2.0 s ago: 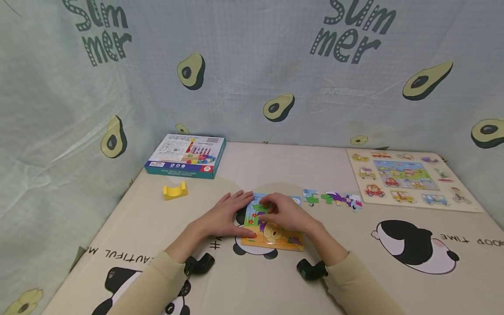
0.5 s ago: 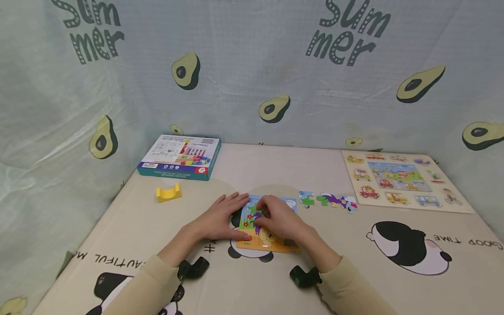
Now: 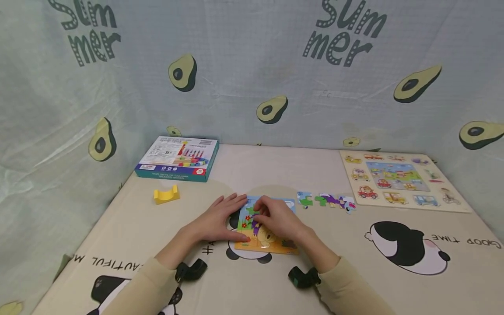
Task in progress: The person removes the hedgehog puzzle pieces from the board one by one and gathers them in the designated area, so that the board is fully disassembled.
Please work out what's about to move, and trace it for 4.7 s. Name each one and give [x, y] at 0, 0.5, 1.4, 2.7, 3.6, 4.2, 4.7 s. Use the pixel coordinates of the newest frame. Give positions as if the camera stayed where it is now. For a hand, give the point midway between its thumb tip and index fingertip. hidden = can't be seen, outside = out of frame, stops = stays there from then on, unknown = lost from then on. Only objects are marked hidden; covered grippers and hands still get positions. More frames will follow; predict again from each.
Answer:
puzzle piece with red flowers and purple spikes: [250, 220] [250, 219] [266, 212] [305, 213] [306, 218] stops
right hand: [250, 215] [250, 214] [266, 204] [302, 208] [305, 212] [306, 215] [307, 218]

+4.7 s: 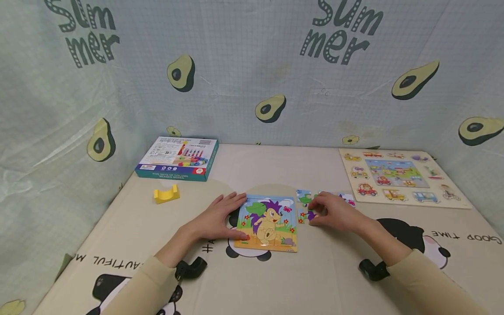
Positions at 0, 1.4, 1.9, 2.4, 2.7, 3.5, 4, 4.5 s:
right hand: [306, 216] [288, 201] [269, 206] [262, 215] stops

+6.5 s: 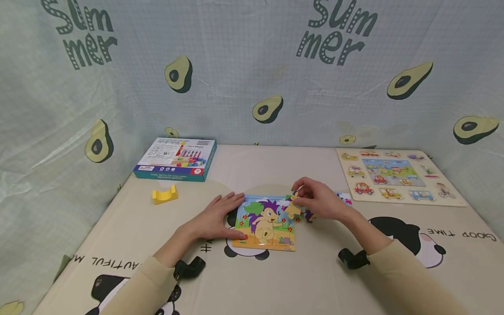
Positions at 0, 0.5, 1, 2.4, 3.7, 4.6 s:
puzzle piece with tan hedgehog body: [293, 210] [308, 208] [318, 210] [328, 217] stops
right hand: [291, 197] [307, 196] [317, 199] [321, 207] [321, 212] [319, 200]

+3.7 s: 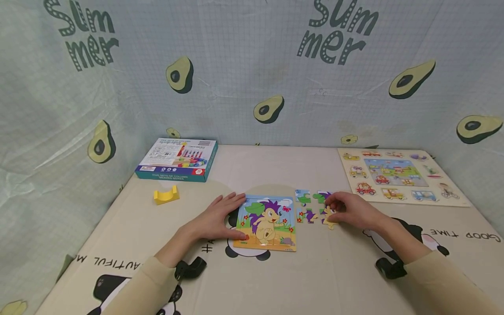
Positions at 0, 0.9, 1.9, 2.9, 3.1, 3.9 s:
right hand: [322, 212] [320, 201] [293, 197] [277, 217] [277, 219] [275, 222]

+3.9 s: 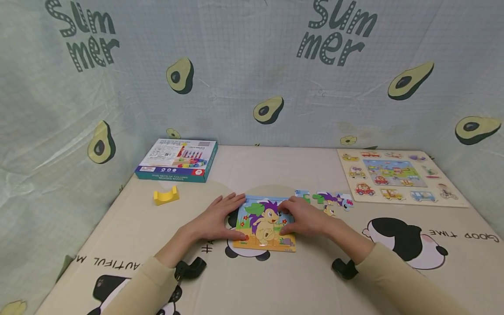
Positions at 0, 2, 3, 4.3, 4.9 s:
puzzle piece with green grass and hedgehog nose: [285, 218] [284, 216] [318, 210] [353, 218] [352, 218]
right hand: [275, 222] [280, 209] [317, 206] [347, 213] [345, 217]

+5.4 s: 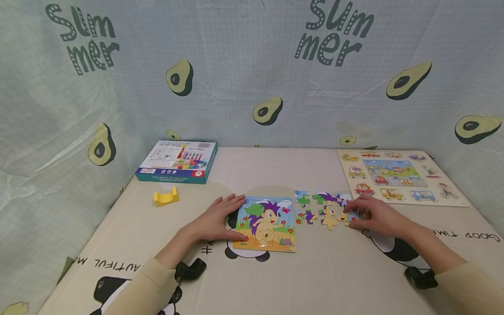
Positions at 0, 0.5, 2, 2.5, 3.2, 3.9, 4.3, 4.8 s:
right hand: [343, 219] [343, 220] [305, 195] [277, 199] [246, 216] [243, 228] stops

